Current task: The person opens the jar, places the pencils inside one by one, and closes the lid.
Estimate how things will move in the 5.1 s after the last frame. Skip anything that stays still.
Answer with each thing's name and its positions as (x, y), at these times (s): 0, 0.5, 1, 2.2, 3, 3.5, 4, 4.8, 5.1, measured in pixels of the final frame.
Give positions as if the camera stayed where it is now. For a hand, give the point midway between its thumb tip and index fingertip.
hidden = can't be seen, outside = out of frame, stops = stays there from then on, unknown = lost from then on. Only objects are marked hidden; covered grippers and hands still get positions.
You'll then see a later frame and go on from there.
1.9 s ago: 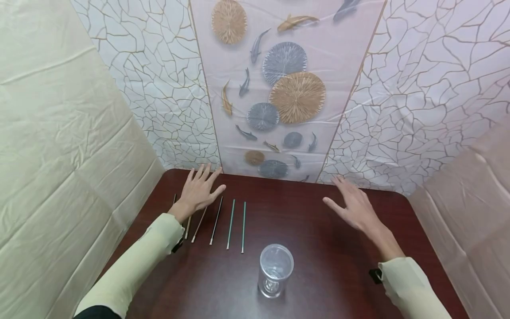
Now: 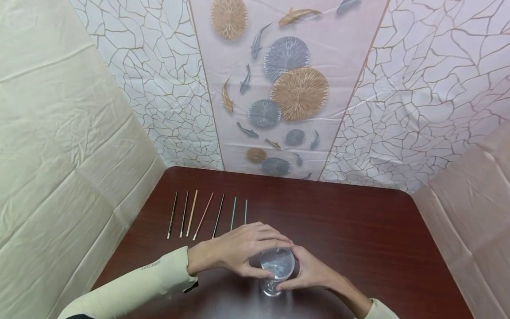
clear plastic jar: (275, 270) (275, 270) (275, 266) (274, 262) stops
round translucent lid: (277, 262) (278, 263) (278, 257) (276, 254) stops
left hand: (288, 260) (287, 262) (286, 256) (289, 252) (277, 244) (273, 246) (275, 255) stops
right hand: (277, 266) (275, 266) (276, 260) (275, 257) (284, 245) (298, 237) (285, 245) (279, 251) (279, 249)

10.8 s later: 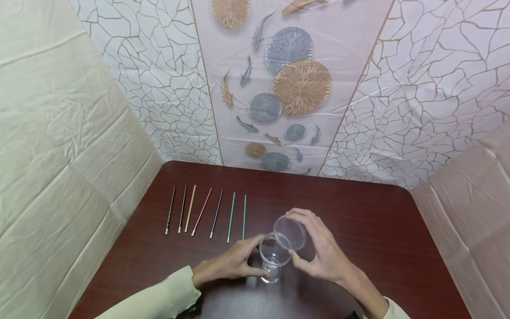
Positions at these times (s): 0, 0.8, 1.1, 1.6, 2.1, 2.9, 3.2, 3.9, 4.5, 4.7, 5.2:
round translucent lid: (289, 233) (318, 221) (318, 228) (316, 232) stops
left hand: (276, 257) (276, 257) (276, 257) (276, 257) (276, 257) (276, 256) (276, 256) (277, 256) (276, 256) (273, 254) (256, 213)
right hand: (293, 233) (320, 219) (320, 224) (317, 229) (317, 232) (315, 226) (303, 224) (275, 248) stops

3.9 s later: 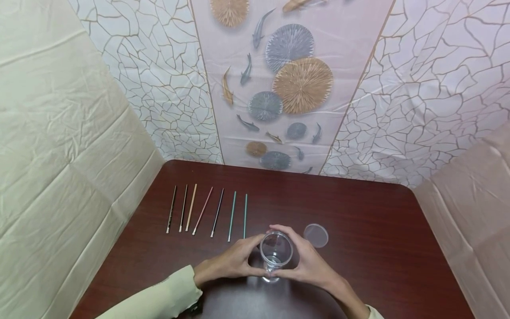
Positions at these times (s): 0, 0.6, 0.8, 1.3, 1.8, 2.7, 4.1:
black patterned pencil: (171, 209) (171, 209) (171, 209) (171, 209) (171, 209) (172, 209) (170, 189)
left hand: (278, 255) (277, 256) (274, 254) (256, 213) (224, 183) (182, 191) (179, 177)

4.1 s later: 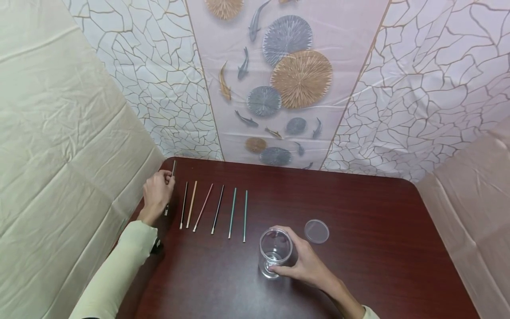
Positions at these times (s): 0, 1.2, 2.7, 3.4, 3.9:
black patterned pencil: (170, 187) (236, 163) (277, 235) (273, 252) (273, 252)
left hand: (178, 175) (239, 154) (278, 227) (273, 217) (249, 184)

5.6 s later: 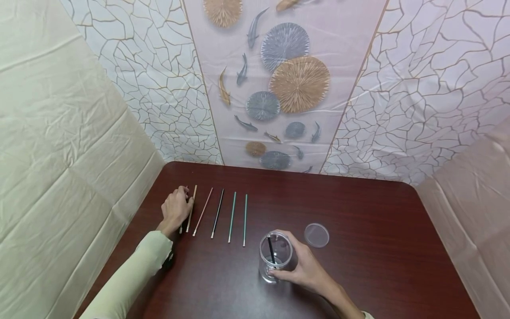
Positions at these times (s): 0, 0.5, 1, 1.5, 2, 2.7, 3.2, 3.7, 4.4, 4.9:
black pencil: (183, 210) (183, 210) (182, 209) (181, 209) (176, 204) (190, 187) (212, 180) (236, 182) (260, 208) (271, 228)
left hand: (195, 193) (196, 194) (192, 193) (190, 195) (186, 190) (199, 173) (218, 168) (236, 175) (260, 200) (272, 218)

